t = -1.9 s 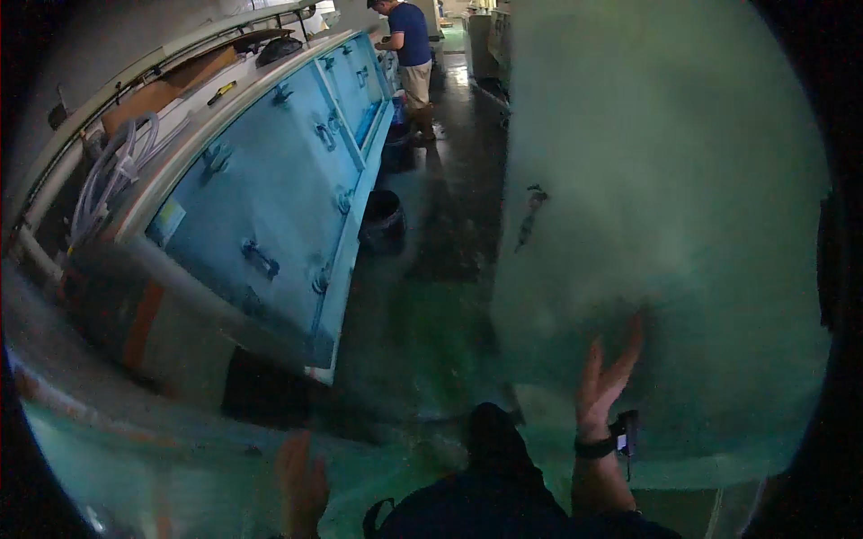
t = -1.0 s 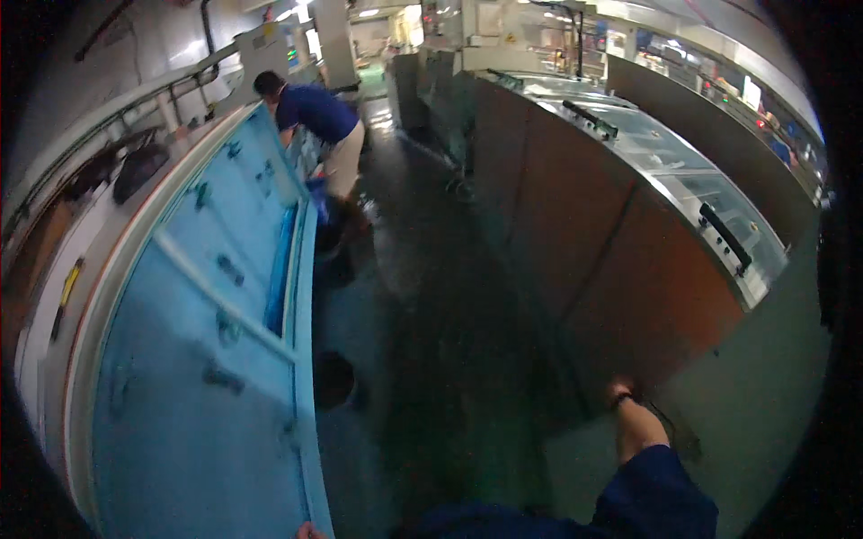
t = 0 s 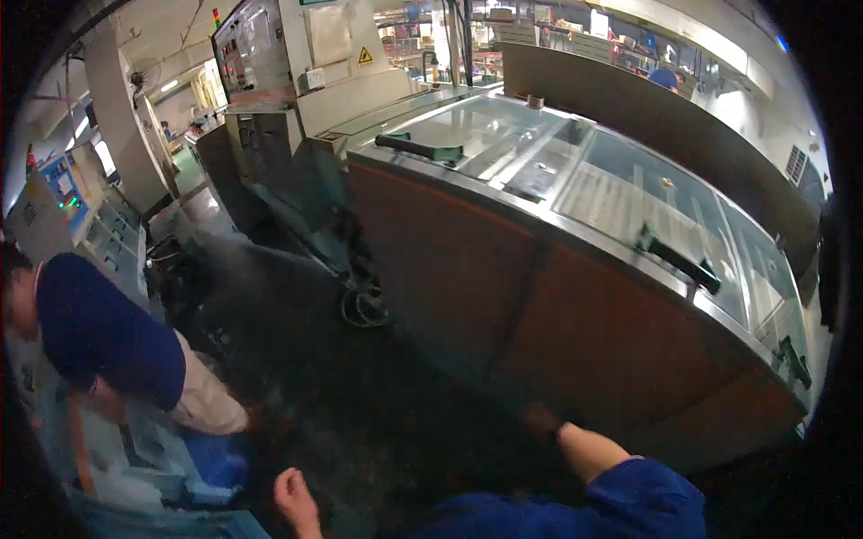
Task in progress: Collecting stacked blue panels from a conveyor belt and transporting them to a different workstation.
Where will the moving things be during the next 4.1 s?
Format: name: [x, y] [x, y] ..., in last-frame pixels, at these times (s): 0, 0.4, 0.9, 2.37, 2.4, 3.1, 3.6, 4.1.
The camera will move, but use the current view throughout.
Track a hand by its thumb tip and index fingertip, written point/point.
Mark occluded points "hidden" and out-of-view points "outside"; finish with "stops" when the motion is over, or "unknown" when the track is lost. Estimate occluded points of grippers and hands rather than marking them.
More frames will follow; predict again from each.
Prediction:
left hand: [289, 487]/[286, 483] [238, 317]/[238, 315] [195, 256]/[195, 257] [178, 177]/[179, 178] [179, 175]/[180, 176] [174, 185]/[174, 185] [170, 171]/[171, 172] [162, 188]/[163, 188]
right hand: [505, 422]/[503, 419] [382, 339]/[381, 331] [315, 279]/[314, 275] [215, 202]/[216, 204] [213, 200]/[214, 202] [198, 179]/[199, 181] [199, 179]/[200, 181] [190, 161]/[190, 162]

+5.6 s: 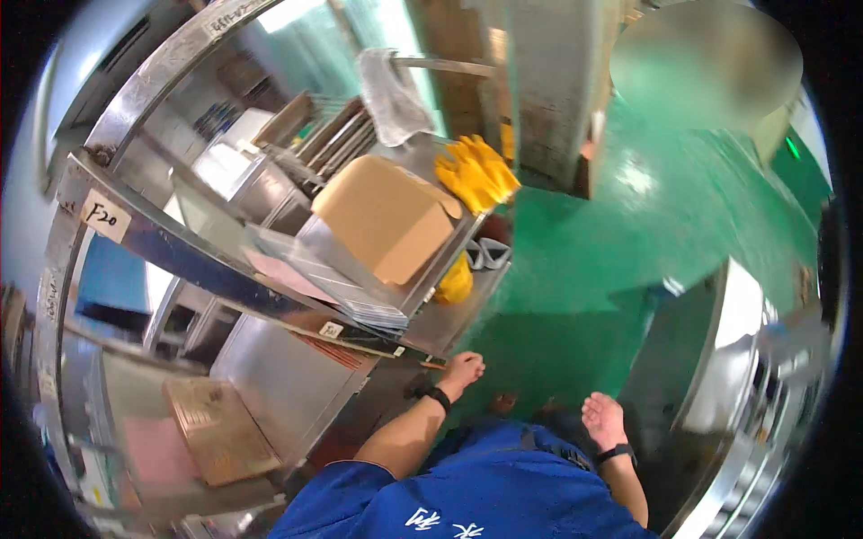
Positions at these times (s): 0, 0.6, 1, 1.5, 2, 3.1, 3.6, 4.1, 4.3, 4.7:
stack of blue panels: [330, 279] [330, 279] [327, 263] [321, 264] [315, 263] [310, 253] [312, 256] [339, 272] [372, 273] [368, 289]
pink form in plastic sleeve: [286, 275] [286, 275] [286, 275] [286, 275] [286, 275] [284, 276] [294, 269] [338, 297] [383, 280] [395, 285]
left hand: [478, 360]/[482, 364] [455, 352]/[459, 353] [384, 333]/[376, 347] [377, 325]/[366, 345] [374, 322]/[365, 339] [372, 302]/[370, 316] [386, 288]/[378, 301] [431, 311]/[421, 317] [461, 326]/[439, 328] [456, 333]/[434, 340]
right hand: [599, 394]/[595, 394] [635, 247]/[632, 251] [636, 265]/[636, 266] [628, 226]/[630, 227] [616, 230]/[623, 228] [503, 213]/[507, 221] [402, 230]/[403, 235] [286, 230]/[297, 233] [282, 217]/[281, 220] [279, 236]/[278, 246]

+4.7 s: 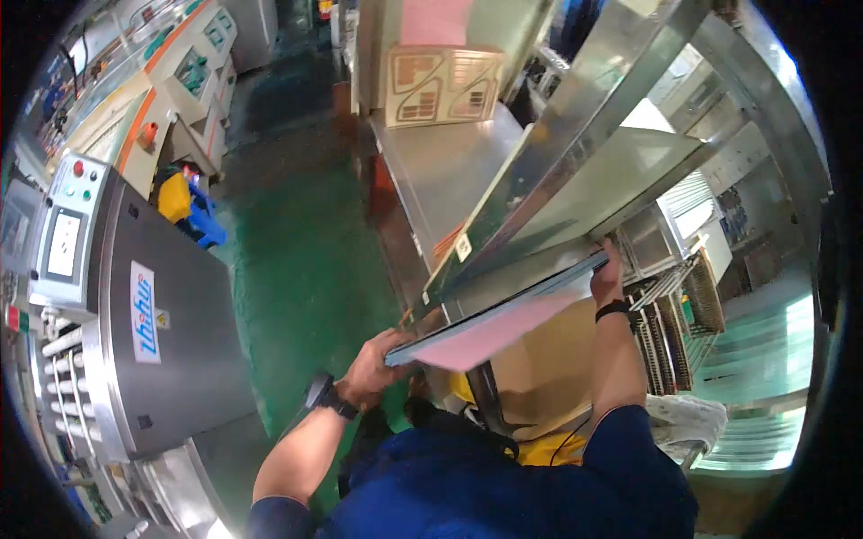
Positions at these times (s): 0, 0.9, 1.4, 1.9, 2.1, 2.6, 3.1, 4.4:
stack of blue panels: [502, 309] [491, 303] [493, 309] [503, 328] [496, 327] [503, 349] [430, 378] [202, 113]
pink form in plastic sleeve: [485, 340] [471, 316] [495, 346] [525, 383] [509, 390] [521, 422] [385, 454] [178, 98]
left hand: [406, 365]/[413, 342] [432, 359]/[392, 316] [418, 367]/[399, 333] [416, 353]/[428, 352] [405, 358]/[418, 358] [410, 383]/[423, 383] [348, 386]/[354, 387] [140, 158]/[146, 161]
right hand: [601, 242]/[593, 237] [606, 243]/[595, 237] [598, 248]/[586, 240] [614, 260]/[607, 260] [606, 256]/[603, 259] [605, 288]/[609, 294] [577, 369]/[574, 367] [276, 62]/[274, 69]

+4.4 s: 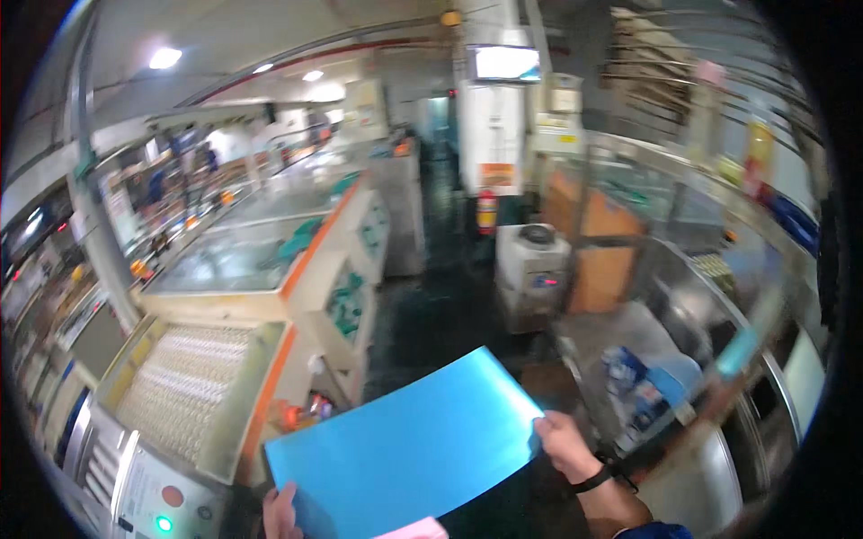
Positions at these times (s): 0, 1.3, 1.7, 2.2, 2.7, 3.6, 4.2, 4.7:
stack of blue panels: [405, 451] [242, 276] [236, 269] [245, 253] [245, 253] [245, 253] hidden hidden
pink form in plastic sleeve: [415, 531] [268, 323] [255, 289] [259, 259] [366, 218] [480, 270] [548, 315] [612, 343]
left hand: [292, 483]/[302, 484] [196, 311]/[202, 316] [190, 317]/[199, 317] [249, 259]/[249, 258] [338, 191]/[343, 189] [447, 271]/[452, 275] [511, 310]/[512, 315] [505, 338]/[505, 343]
right hand: [540, 419]/[535, 429] [284, 219]/[289, 221] [287, 258]/[278, 258] [304, 251]/[278, 236] [376, 261]/[360, 233] [507, 267]/[503, 267] [572, 331]/[572, 327] [632, 358]/[631, 365]

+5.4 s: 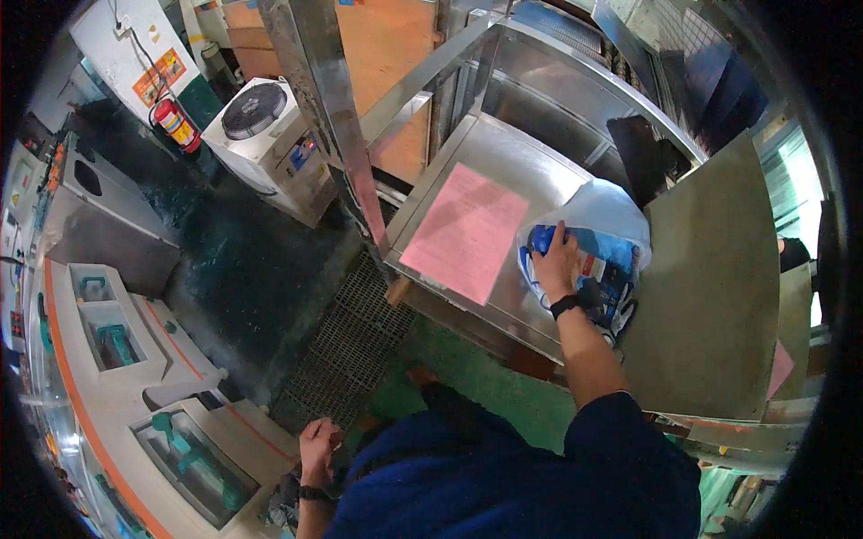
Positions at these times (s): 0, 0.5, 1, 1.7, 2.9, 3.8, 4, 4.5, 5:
blue and white work glove: [542, 245] [548, 248] [537, 230] [503, 266] stops
blue and white work glove: hidden [530, 269] [530, 269] [540, 244] [522, 263] hidden hidden [528, 247] [528, 247]
left hand: [328, 422]/[332, 420] [340, 428]/[346, 428] [341, 434]/[347, 438] [335, 437]/[341, 439] [418, 282]/[414, 261] outside unknown
right hand: [542, 249]/[560, 231] [559, 243]/[567, 228] [545, 243]/[552, 226] [521, 258]/[531, 244] [520, 290]/[517, 278] [170, 439]/[165, 436] [144, 503]/[139, 500] [240, 472]/[237, 463] [582, 296]/[595, 295]

